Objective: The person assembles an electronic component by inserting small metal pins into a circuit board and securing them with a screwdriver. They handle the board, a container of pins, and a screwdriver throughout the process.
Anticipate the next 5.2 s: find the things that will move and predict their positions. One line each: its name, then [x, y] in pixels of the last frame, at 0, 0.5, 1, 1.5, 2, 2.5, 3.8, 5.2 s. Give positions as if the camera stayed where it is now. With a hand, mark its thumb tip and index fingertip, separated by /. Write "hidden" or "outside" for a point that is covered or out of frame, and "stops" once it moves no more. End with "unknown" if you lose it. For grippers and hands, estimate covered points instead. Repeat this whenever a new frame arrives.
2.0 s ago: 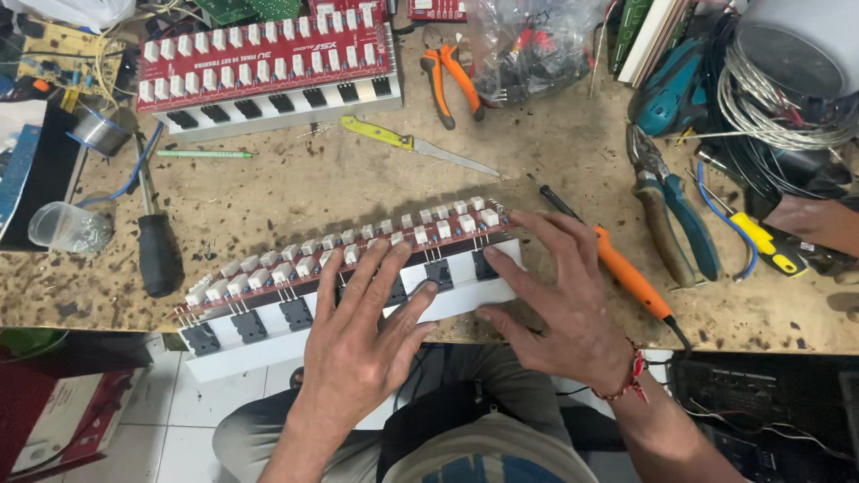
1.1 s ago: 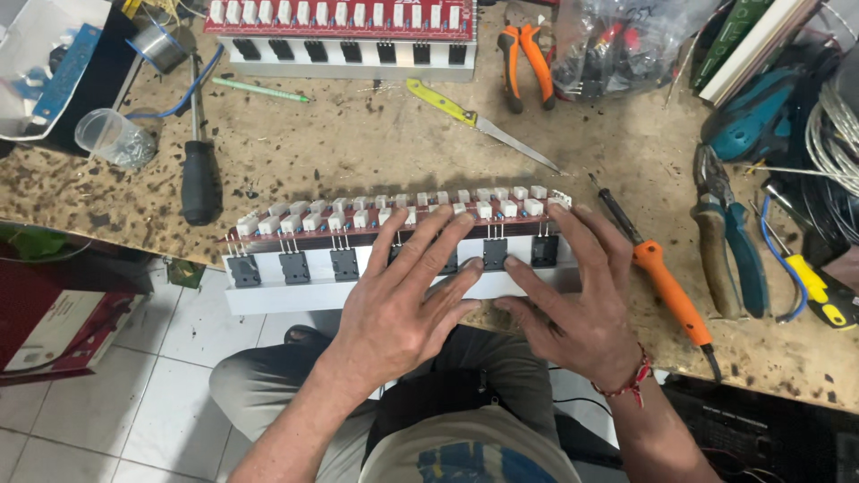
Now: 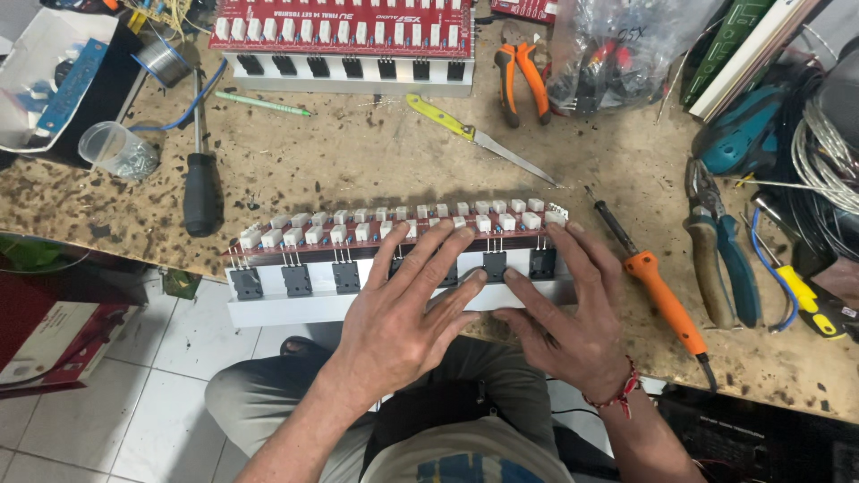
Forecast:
red circuit board on aluminium heatsink: [400, 264] [398, 267] [400, 266] [421, 262] [365, 272] [362, 276] [464, 272] [453, 277]
left hand: [485, 310]/[482, 275] [483, 309]/[479, 277] [481, 304]/[476, 274] [199, 352]/[117, 273] [224, 338]/[183, 265] [228, 351]/[170, 267] [356, 347]/[284, 287] [288, 295]/[308, 269]
right hand: [499, 312]/[507, 274] [497, 309]/[507, 277] [483, 310]/[511, 246] [488, 302]/[515, 232] [490, 303]/[517, 233] [493, 298]/[516, 238] [591, 261]/[594, 192] [424, 321]/[440, 239]

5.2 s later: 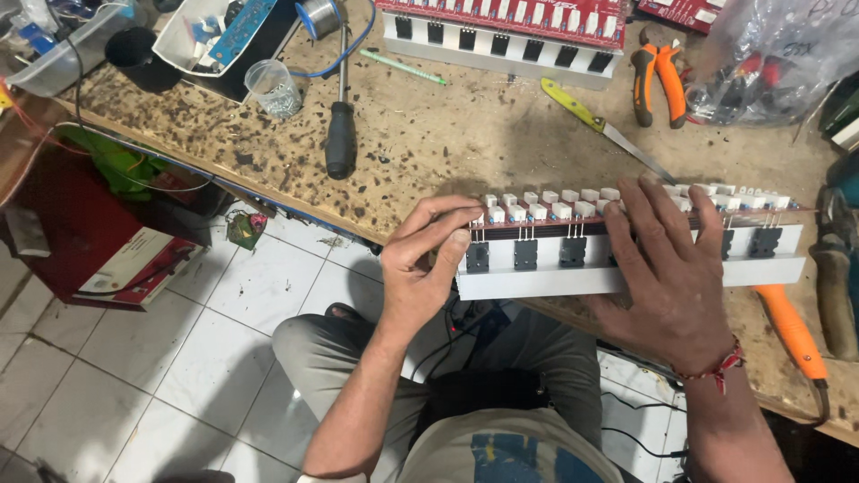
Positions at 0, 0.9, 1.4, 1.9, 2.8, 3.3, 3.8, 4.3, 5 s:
right hand: [570, 285]/[607, 208] [578, 275]/[604, 204] [577, 278]/[606, 213] [584, 277]/[605, 217] [617, 286]/[647, 212] [611, 272]/[638, 217] [761, 209]/[814, 180] [756, 206]/[799, 182] [748, 208]/[796, 182]

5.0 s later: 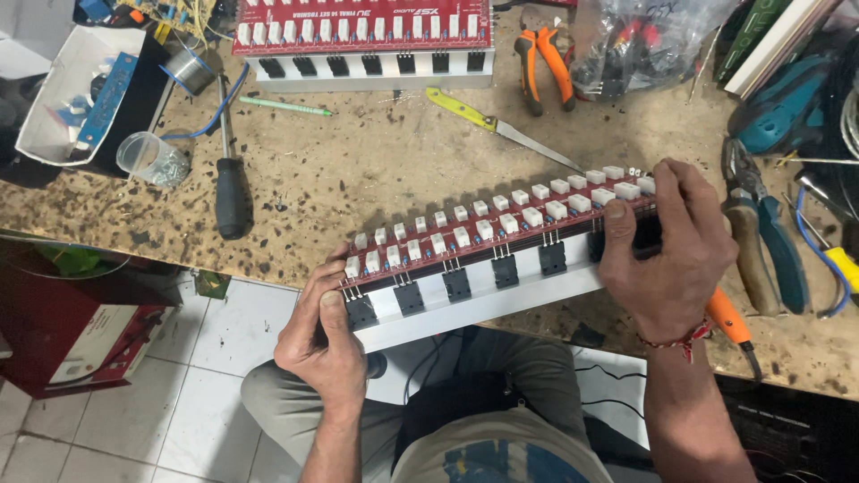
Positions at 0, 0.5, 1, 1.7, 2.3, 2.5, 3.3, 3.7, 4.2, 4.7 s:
red circuit board on aluminium heatsink: [507, 258] [506, 257] [503, 258] [498, 261] [517, 266] [522, 268] [532, 262] stops
left hand: [332, 293]/[346, 278] [333, 292]/[346, 281] [320, 295]/[340, 272] [522, 303]/[509, 239] [524, 298]/[516, 236] [538, 306]/[517, 241] [546, 305]/[524, 239] [540, 302]/[521, 241] stops
right hand: [613, 202]/[656, 165] [619, 203]/[655, 167] [616, 201]/[644, 164] [616, 198]/[643, 168] [673, 270]/[708, 235] [668, 269]/[694, 243] [609, 287]/[643, 249] [639, 266]/[702, 221] [622, 243]/[716, 180] [624, 247]/[708, 181]

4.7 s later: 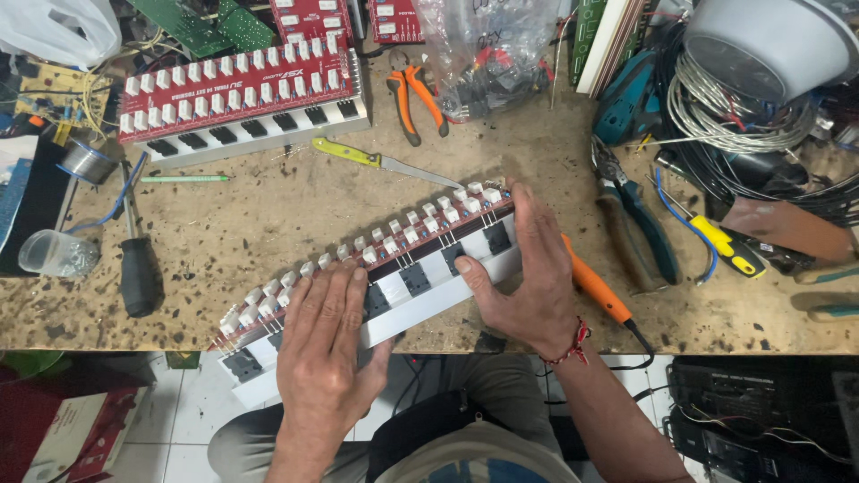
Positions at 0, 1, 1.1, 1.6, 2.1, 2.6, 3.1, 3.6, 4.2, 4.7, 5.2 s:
red circuit board on aluminium heatsink: [376, 291] [331, 306] [328, 304] [319, 305] [318, 307] [342, 299] [352, 289] [385, 245] [369, 310] [335, 303] [320, 287]
clear plastic cup of screws: [59, 255] [59, 255] [59, 255] [59, 255] [59, 255] [59, 255] [59, 255] [65, 252] [175, 200] [555, 316] [528, 296]
left hand: [392, 322]/[362, 274] [325, 339]/[311, 289] [326, 338]/[310, 290] [321, 335]/[312, 288] [396, 339]/[324, 267] [408, 325]/[396, 252] [408, 301]/[396, 248] [482, 228]/[478, 218] [421, 311]/[411, 262] [428, 330]/[410, 243] [409, 307]/[389, 221]
right hand: [463, 257]/[514, 187] [429, 326]/[487, 235] [426, 325]/[480, 236] [427, 315]/[466, 229] [425, 312]/[457, 228] [429, 308]/[457, 230] [396, 233]/[394, 216] [11, 252]/[17, 266] [156, 232]/[174, 216] [569, 347]/[557, 350] [525, 331]/[525, 313]

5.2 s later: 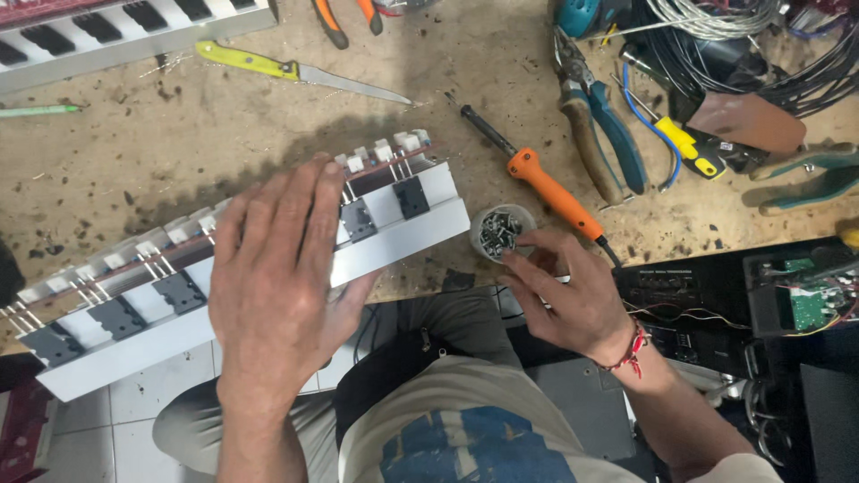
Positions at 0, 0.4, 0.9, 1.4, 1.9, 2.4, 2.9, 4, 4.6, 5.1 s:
red circuit board on aluminium heatsink: [252, 266] [260, 259] [238, 273] [232, 267] [236, 265] [235, 272] [233, 274] [236, 276] [227, 282] [231, 284]
clear plastic cup of screws: [502, 233] [486, 264] [394, 286] [392, 277] [385, 277] [386, 281] [388, 285] [387, 286] [392, 287] [391, 295]
small metal screw: hidden hidden hidden hidden hidden hidden hidden hidden [422, 336] [519, 211]
left hand: [375, 271]/[334, 165] [405, 282]/[400, 204] [407, 341]/[370, 218] [387, 314]/[360, 240] [379, 309]/[358, 246] [362, 311]/[354, 256] [366, 316]/[356, 252] [367, 310]/[356, 259] [370, 322]/[357, 265] [364, 329]/[359, 275]
right hand: [507, 275]/[508, 257] [508, 303]/[502, 290] [434, 352]/[420, 337] [426, 360]/[405, 326] [389, 289]/[406, 300] [385, 306]/[362, 314] [393, 317]/[375, 333] [381, 316]/[376, 342] [430, 336]/[406, 330] [521, 220]/[527, 228]

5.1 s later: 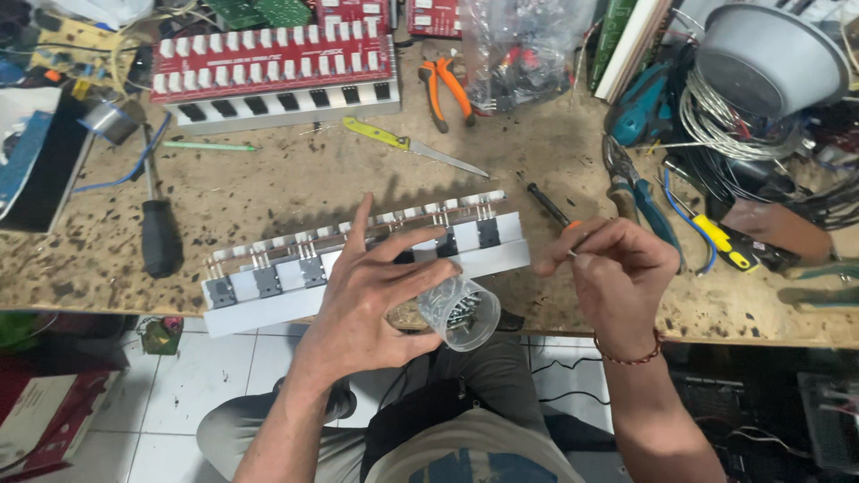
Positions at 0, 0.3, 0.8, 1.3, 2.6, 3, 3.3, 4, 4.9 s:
red circuit board on aluminium heatsink: [365, 266] [366, 268] [355, 266] [346, 268] [354, 270] [355, 270] [352, 268] [370, 270] [383, 260]
clear plastic cup of screws: [459, 311] [461, 321] [459, 321] [454, 321] [458, 324] [458, 325] [457, 325] [572, 170] hidden
small metal screw: [573, 254] [538, 275] [506, 252] [487, 248] hidden hidden hidden hidden hidden
left hand: [443, 324]/[456, 273] [453, 325]/[461, 276] [449, 321]/[453, 283] [439, 324]/[446, 285] [448, 323]/[452, 286] [447, 325]/[452, 287] [450, 325]/[451, 285] [476, 357]/[452, 241] [433, 246]/[428, 214]
right hand: [574, 261]/[579, 265] [543, 266]/[555, 258] [520, 254]/[509, 247] [501, 251]/[485, 247] [502, 254]/[505, 253] [520, 253]/[513, 264] [489, 252]/[518, 261] [568, 201]/[571, 133] [139, 229]/[182, 228]

